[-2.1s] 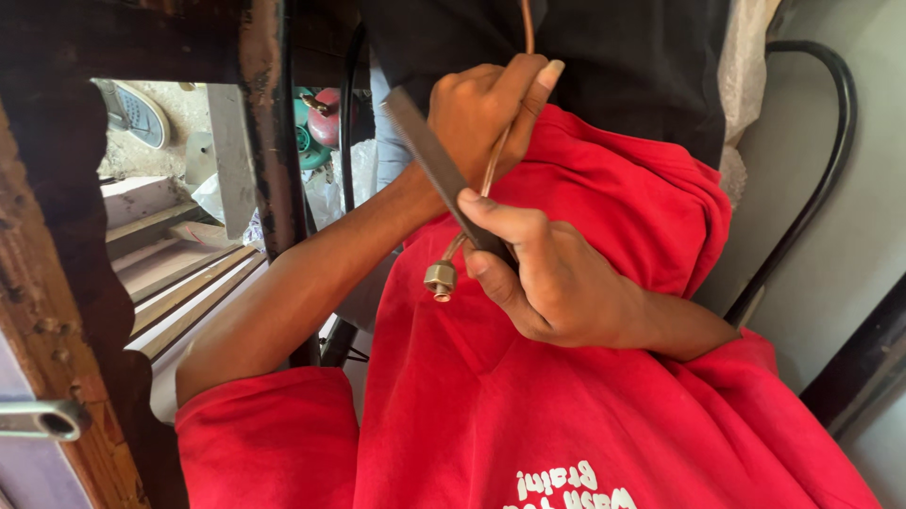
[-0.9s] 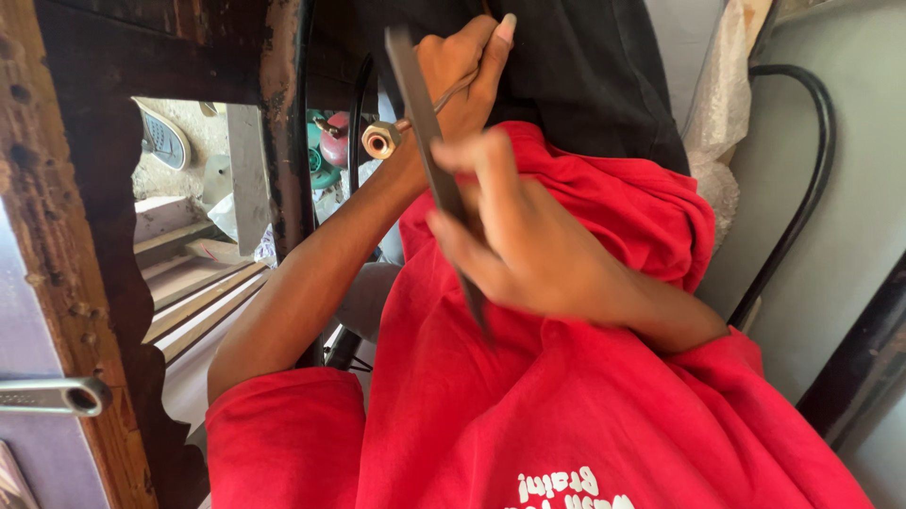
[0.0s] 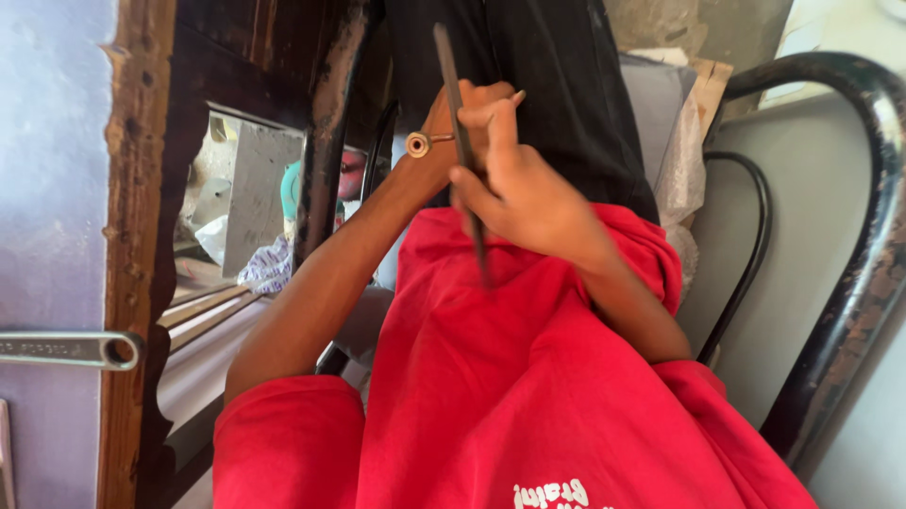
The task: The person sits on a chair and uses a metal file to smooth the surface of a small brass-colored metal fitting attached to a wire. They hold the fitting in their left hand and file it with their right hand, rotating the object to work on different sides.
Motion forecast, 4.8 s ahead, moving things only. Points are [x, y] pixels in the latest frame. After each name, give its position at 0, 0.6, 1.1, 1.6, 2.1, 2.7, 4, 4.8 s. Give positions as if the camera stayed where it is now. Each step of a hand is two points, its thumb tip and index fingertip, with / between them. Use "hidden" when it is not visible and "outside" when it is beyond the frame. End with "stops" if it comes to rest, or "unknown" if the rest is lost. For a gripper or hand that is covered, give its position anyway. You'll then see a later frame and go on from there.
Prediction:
flat metal file: [463, 148] [476, 190] [532, 222] [513, 191] [480, 157] [489, 172] [494, 184] [482, 158]
copper tube with brass fitting: [433, 140] [441, 131] [474, 101] [472, 82] [467, 92] [462, 115] [462, 124] [452, 102]
left hand: [525, 101]/[503, 107] [519, 88]/[494, 109] [529, 80]/[507, 94] [519, 81]/[505, 90] [520, 91]/[505, 95] [513, 116]/[503, 108] [516, 123]/[511, 120] [516, 110]/[503, 108]
right hand: [457, 175]/[468, 123] [469, 201]/[475, 154] [499, 201]/[501, 155] [493, 183]/[496, 143] [475, 155]/[476, 119] [468, 157]/[476, 117] [474, 169]/[490, 137] [474, 155]/[482, 121]

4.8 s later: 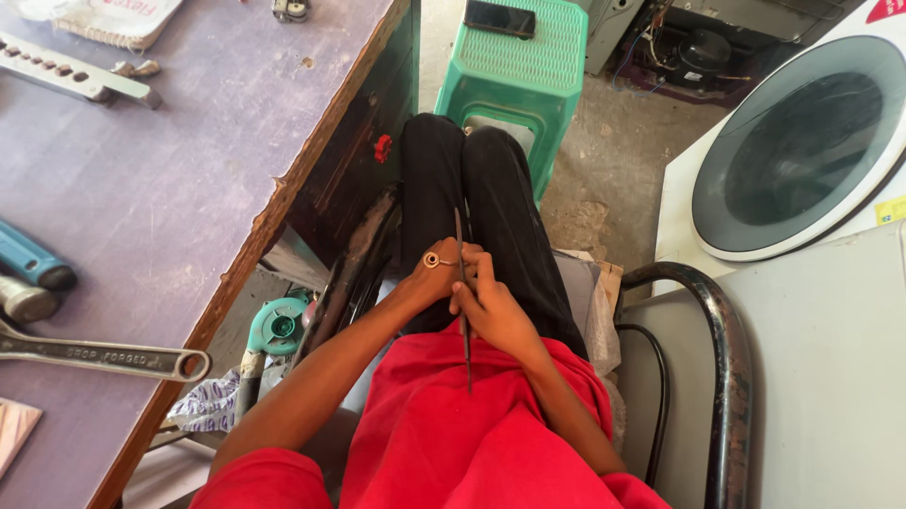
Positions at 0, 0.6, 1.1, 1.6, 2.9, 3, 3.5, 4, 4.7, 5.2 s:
flat metal file: [463, 294] [479, 341] [453, 327] [432, 277] [428, 281] [420, 327] [412, 337] [419, 317] [415, 345] [409, 317]
copper tube with brass fitting: [437, 260] [434, 258] [435, 248] [445, 241] [446, 238] [447, 247] [445, 244] [449, 239] [448, 244] [446, 231]
left hand: [482, 272]/[472, 270] [483, 254]/[468, 264] [483, 257]/[475, 254] [481, 247]/[473, 267] [480, 273]/[463, 269] [482, 258]/[466, 260] [482, 256]/[467, 261] [483, 258]/[471, 263] [480, 252]/[470, 258] [479, 247]/[471, 254]
right hand: [459, 291]/[465, 271] [464, 317]/[469, 290] [443, 318]/[457, 287] [418, 288]/[442, 264] [417, 287]/[442, 268] [412, 311]/[434, 286] [407, 325]/[430, 294] [408, 316]/[433, 293] [408, 320]/[431, 295] [397, 313]/[424, 290]

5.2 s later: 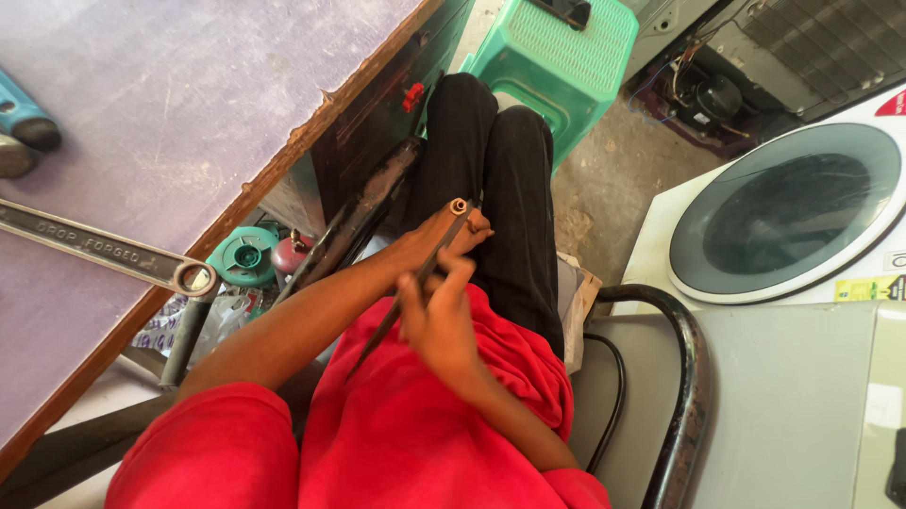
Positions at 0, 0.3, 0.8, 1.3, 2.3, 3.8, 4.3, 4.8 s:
flat metal file: [416, 286] [404, 295] [413, 276] [436, 248] [434, 273] [441, 258] [513, 283] [509, 309]
right hand: [406, 279]/[438, 262] [405, 272]/[436, 261] [404, 270]/[436, 258] [424, 248]/[454, 235] [426, 260]/[455, 239] [434, 250]/[461, 231] [527, 244]/[535, 221] [489, 283]/[485, 257]

